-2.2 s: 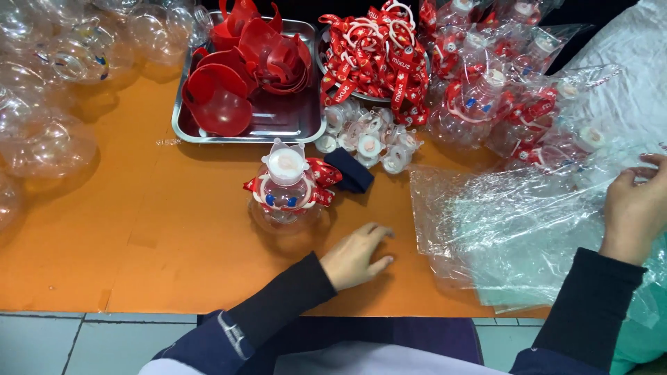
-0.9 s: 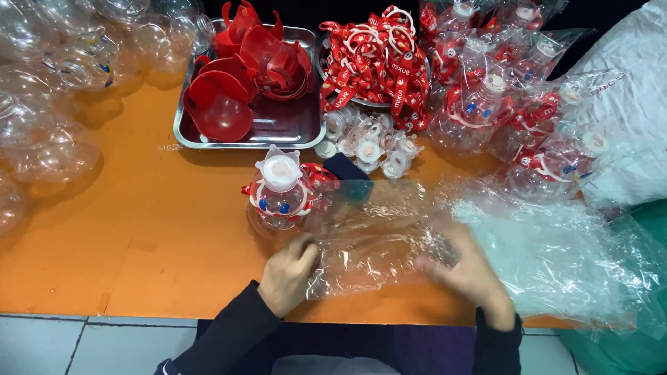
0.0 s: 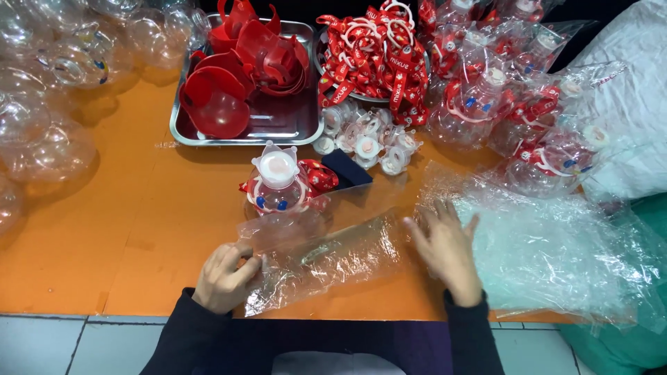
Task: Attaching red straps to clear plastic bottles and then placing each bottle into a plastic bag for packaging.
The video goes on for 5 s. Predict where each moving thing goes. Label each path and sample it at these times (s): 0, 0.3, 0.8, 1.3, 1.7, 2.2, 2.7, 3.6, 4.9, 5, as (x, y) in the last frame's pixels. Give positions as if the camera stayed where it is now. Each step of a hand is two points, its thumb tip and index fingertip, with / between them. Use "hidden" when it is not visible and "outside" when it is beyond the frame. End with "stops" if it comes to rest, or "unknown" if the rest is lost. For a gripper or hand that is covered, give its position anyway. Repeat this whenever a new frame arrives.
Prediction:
clear plastic bag: (323, 250) (323, 248) (285, 242) (271, 260) (274, 267) (479, 205) (485, 219) (446, 235) (381, 230) (382, 230)
left hand: (262, 258)/(252, 264) (249, 258)/(250, 266) (183, 242)/(185, 218) (294, 261)/(284, 235) (332, 265)/(329, 252) (366, 280)/(363, 256) (413, 233)/(396, 214) (418, 229)/(416, 224) (308, 232)/(327, 216) (306, 236)/(327, 219)
right hand: (406, 222)/(417, 210) (396, 198)/(395, 183) (390, 211)/(387, 207) (355, 220)/(352, 220) (359, 227)/(359, 231) (576, 173)/(584, 177) (497, 236)/(519, 190) (464, 225)/(453, 214) (451, 239)/(461, 221) (451, 238)/(462, 220)

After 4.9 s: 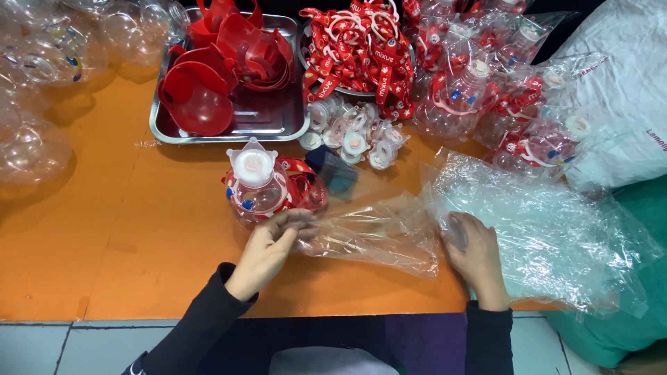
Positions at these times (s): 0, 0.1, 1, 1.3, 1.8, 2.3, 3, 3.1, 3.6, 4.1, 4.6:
clear plastic bag: (370, 224) (371, 224) (361, 227) (367, 225) (378, 224) (398, 203) (399, 202) (397, 202) (382, 204) (388, 200) (408, 176)
left hand: (297, 228)/(315, 212) (294, 232)/(315, 215) (291, 226)/(308, 221) (300, 223)/(315, 219) (322, 238)/(335, 231) (355, 204)/(352, 195) (385, 201)/(374, 221) (378, 200)/(373, 204) (337, 204)/(333, 206) (385, 273)/(383, 203) (406, 200)/(405, 194)
right hand: (440, 231)/(450, 213) (439, 230)/(450, 212) (445, 230)/(452, 211) (427, 234)/(442, 207) (410, 225)/(410, 221) (419, 240)/(417, 239) (417, 248)/(417, 246) (409, 257)/(409, 240) (428, 227)/(439, 217) (430, 269)/(420, 272) (434, 241)/(448, 218)

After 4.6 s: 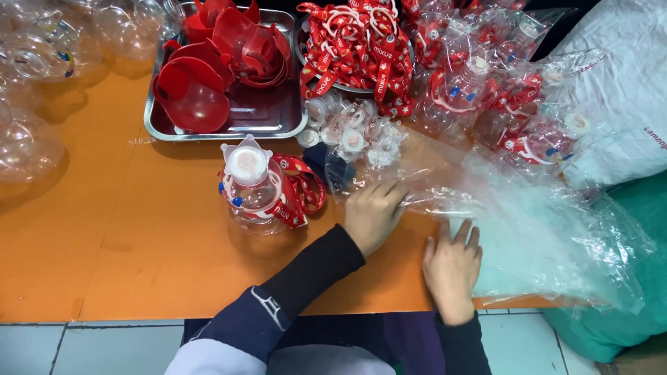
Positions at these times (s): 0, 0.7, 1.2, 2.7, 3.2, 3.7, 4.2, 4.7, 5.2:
clear plastic bag: (406, 175) (410, 174) (406, 173) (399, 194) (412, 195) (417, 192) (416, 209) (390, 205) (390, 205)
clear plastic bag: hidden (461, 225) (458, 223) (285, 292) (196, 233) (116, 184) (138, 195) (136, 169) (206, 170)
left hand: (405, 199)/(404, 194) (415, 195)/(419, 195) (442, 238)/(440, 236) (202, 245)/(187, 233) (55, 193)/(37, 180) (33, 153)/(41, 136) (59, 113)/(66, 118) (120, 64)/(85, 52) (268, 112)/(262, 100)
right hand: (432, 240)/(446, 217) (457, 234)/(454, 227) (473, 221)/(466, 217) (353, 231)/(361, 191) (400, 236)/(400, 203) (352, 216)/(354, 195) (377, 263)/(377, 224) (292, 226)/(297, 166) (247, 102)/(254, 73)

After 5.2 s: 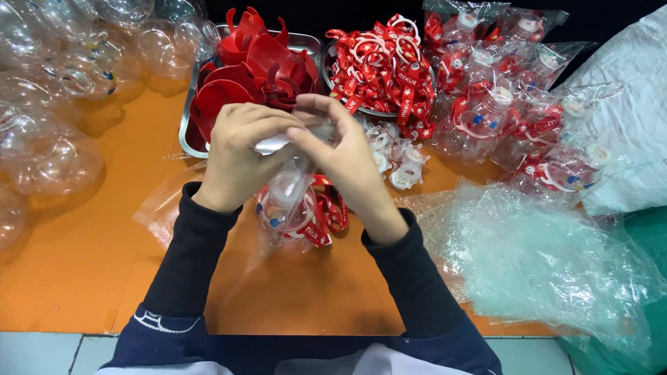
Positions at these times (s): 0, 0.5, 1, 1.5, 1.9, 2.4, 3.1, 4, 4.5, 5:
clear bottle with red strap: (289, 214) (289, 214) (289, 214) (292, 217) (324, 205) (408, 171) (333, 201) (329, 192) stops
clear plastic bag: (245, 193) (311, 163) (268, 81) (276, 103) (256, 97) (219, 202) (188, 205) (221, 224) (143, 241) (183, 226)
left hand: (304, 139)/(300, 128) (228, 127)/(230, 121) (220, 126)/(215, 140) (258, 149)/(247, 135) (242, 148)/(240, 148) (214, 248)/(148, 229) (226, 249)/(225, 240) (265, 269)/(266, 263) (247, 260)/(230, 236) (259, 267)/(244, 252)
right hand: (290, 132)/(295, 103) (413, 135)/(418, 110) (325, 222)/(337, 168) (288, 260)/(306, 191) (350, 226)/(353, 199) (398, 189)/(402, 177) (324, 224)/(352, 174) (273, 270)/(273, 266) (268, 261)/(266, 255) (266, 267)/(261, 257)

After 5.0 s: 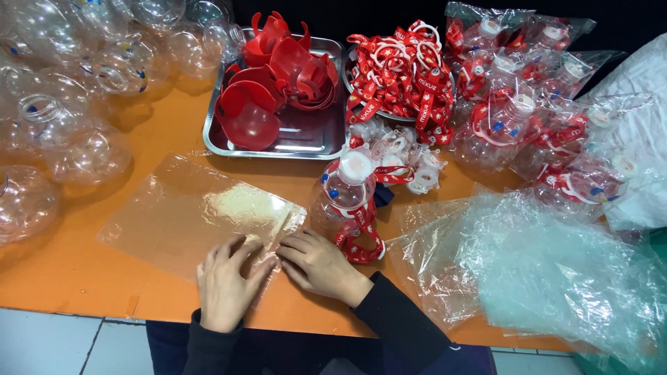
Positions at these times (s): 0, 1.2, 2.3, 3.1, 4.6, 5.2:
clear plastic bag: (203, 219) (231, 219) (235, 214) (261, 234) (272, 241) (281, 241)
left hand: (274, 262)/(259, 247) (265, 254)/(264, 249) (280, 258)/(280, 253) (319, 300)/(316, 292) (260, 249)/(253, 225) (236, 255)/(239, 233)
right hand: (281, 262)/(277, 252) (263, 263)/(271, 261) (272, 256)/(255, 242) (258, 272)/(255, 216) (266, 267)/(248, 227) (247, 270)/(265, 205)

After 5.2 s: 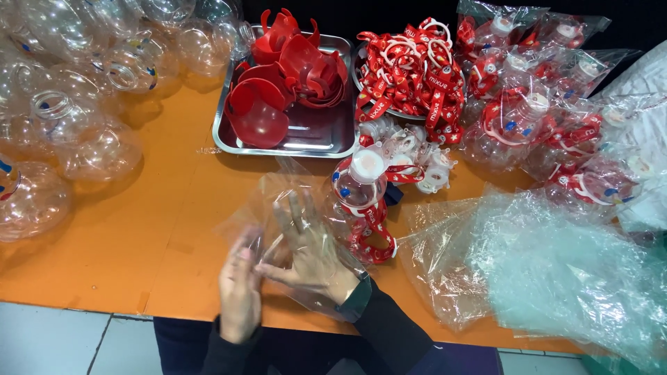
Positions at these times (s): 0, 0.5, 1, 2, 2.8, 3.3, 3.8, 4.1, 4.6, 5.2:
clear bottle with red strap: (357, 189) (357, 189) (357, 189) (357, 189) (357, 189) (357, 189) (372, 184) (392, 177) (385, 163) (345, 190)
clear plastic bag: (292, 240) (289, 255) (296, 250) (297, 249) (272, 240) (246, 206) (247, 212) (237, 208) (230, 219) (237, 219)
left hand: (246, 253)/(249, 231) (236, 244)/(234, 250) (241, 246)/(244, 234) (235, 249)/(239, 249) (205, 238)/(209, 230) (158, 222)/(159, 241) (164, 226)/(141, 224) (167, 221)/(130, 216) (301, 226)/(286, 213) (302, 212)/(299, 204)
right hand: (258, 268)/(277, 204) (268, 243)/(270, 214) (260, 257)/(275, 207) (259, 261)/(283, 201) (285, 262)/(293, 213) (407, 216)/(404, 198) (375, 177)/(407, 148) (454, 170)/(476, 167) (445, 172)/(445, 162) (398, 183)/(399, 174)

